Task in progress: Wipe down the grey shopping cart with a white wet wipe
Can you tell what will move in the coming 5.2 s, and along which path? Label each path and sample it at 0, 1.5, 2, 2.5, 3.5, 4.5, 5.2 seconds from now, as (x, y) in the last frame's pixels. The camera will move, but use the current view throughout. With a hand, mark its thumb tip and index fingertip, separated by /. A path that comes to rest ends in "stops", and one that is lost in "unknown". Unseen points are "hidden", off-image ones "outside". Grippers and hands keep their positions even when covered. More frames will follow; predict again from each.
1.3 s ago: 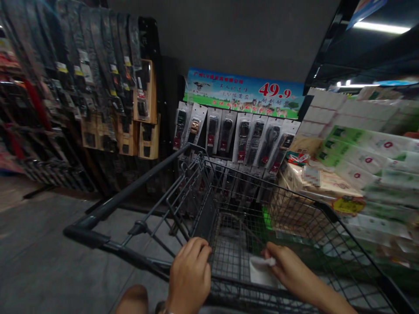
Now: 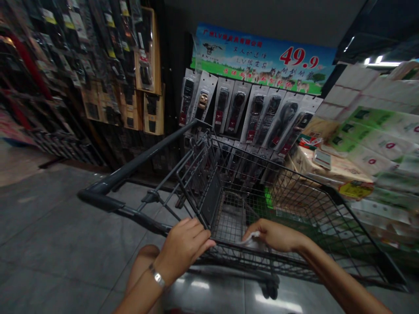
white wet wipe: (252, 240) (238, 235) (259, 241) (268, 243) (293, 249) (278, 227) (265, 222)
grey shopping cart: (232, 205) (250, 203) (254, 205) (255, 207) (268, 210) (266, 209) (256, 206)
left hand: (215, 240)/(206, 242) (216, 237)/(208, 234) (214, 237)/(207, 234) (214, 236)/(207, 232) (246, 250)/(253, 239) (246, 254)/(258, 237) (226, 249)/(241, 233)
right hand: (252, 235)/(239, 241) (240, 245)/(225, 245) (262, 252)/(250, 252) (281, 252)/(268, 257) (307, 259)/(287, 255) (289, 234)/(273, 229) (274, 228)/(261, 222)

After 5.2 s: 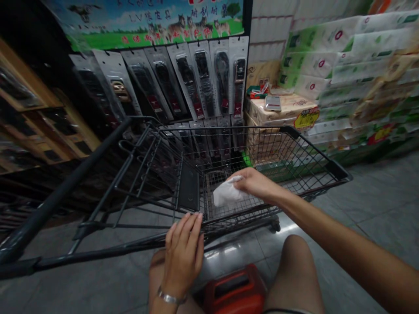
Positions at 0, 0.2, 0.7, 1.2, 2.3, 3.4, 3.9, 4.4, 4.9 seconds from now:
white wet wipe: (227, 192) (216, 211) (202, 214) (188, 223) (172, 227) (204, 221) (207, 198) (212, 207) (234, 205)
grey shopping cart: (215, 181) (211, 182) (204, 182) (196, 184) (191, 188) (194, 188) (197, 184) (201, 184) (207, 183)
left hand: (199, 235)/(202, 215) (185, 237)/(183, 219) (173, 240)/(179, 226) (155, 245)/(163, 230) (151, 249)/(162, 232) (158, 247)/(163, 234) (157, 242)/(161, 230) stops
right hand: (236, 193)/(223, 193) (226, 208)/(214, 215) (211, 212)/(197, 214) (196, 223)/(188, 233) (178, 229)/(170, 235) (209, 219)/(205, 224) (214, 205)/(208, 210) (219, 199)/(213, 200) (239, 206)/(235, 210)

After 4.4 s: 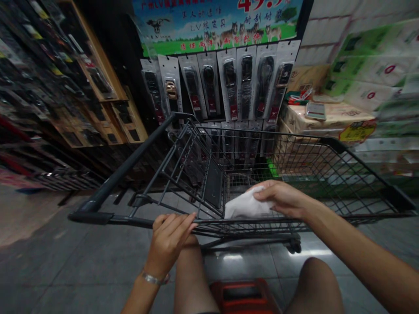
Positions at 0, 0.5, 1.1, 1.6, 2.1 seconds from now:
white wet wipe: (247, 205) (268, 208) (283, 205) (294, 204) (325, 185)
grey shopping cart: (236, 181) (241, 181) (244, 182) (245, 182) (250, 180)
left hand: (192, 223)/(197, 214) (192, 222)/(198, 214) (193, 220)/(198, 213) (194, 221)/(198, 212) (217, 228)/(223, 212)
right hand: (256, 199)/(249, 198) (274, 210)/(268, 213) (289, 204)/(281, 206) (294, 199)/(289, 202) (337, 185)/(323, 183)

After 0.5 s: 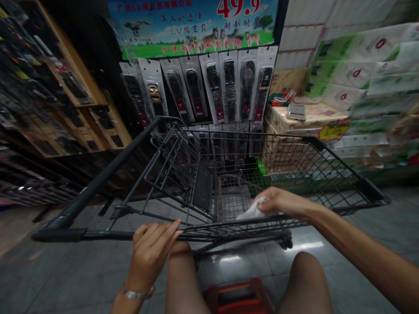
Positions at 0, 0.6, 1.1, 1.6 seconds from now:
white wet wipe: (253, 210) (268, 205) (277, 204) (305, 183)
grey shopping cart: (226, 185) (230, 185) (231, 185) (235, 183)
left hand: (176, 231)/(182, 222) (177, 229)/(183, 221) (178, 229)/(182, 220) (202, 235)/(208, 218)
right hand: (258, 212)/(253, 215) (273, 204)/(266, 207) (277, 199)/(272, 202) (316, 183)/(304, 181)

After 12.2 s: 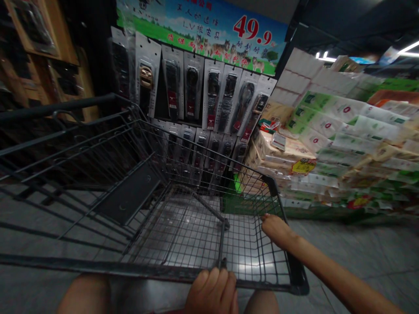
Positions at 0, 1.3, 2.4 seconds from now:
left hand: (228, 289)/(234, 279) (226, 299)/(234, 285) (242, 289)/(236, 276)
right hand: (271, 227)/(267, 232) (274, 252)/(268, 253) (253, 269)/(245, 265)

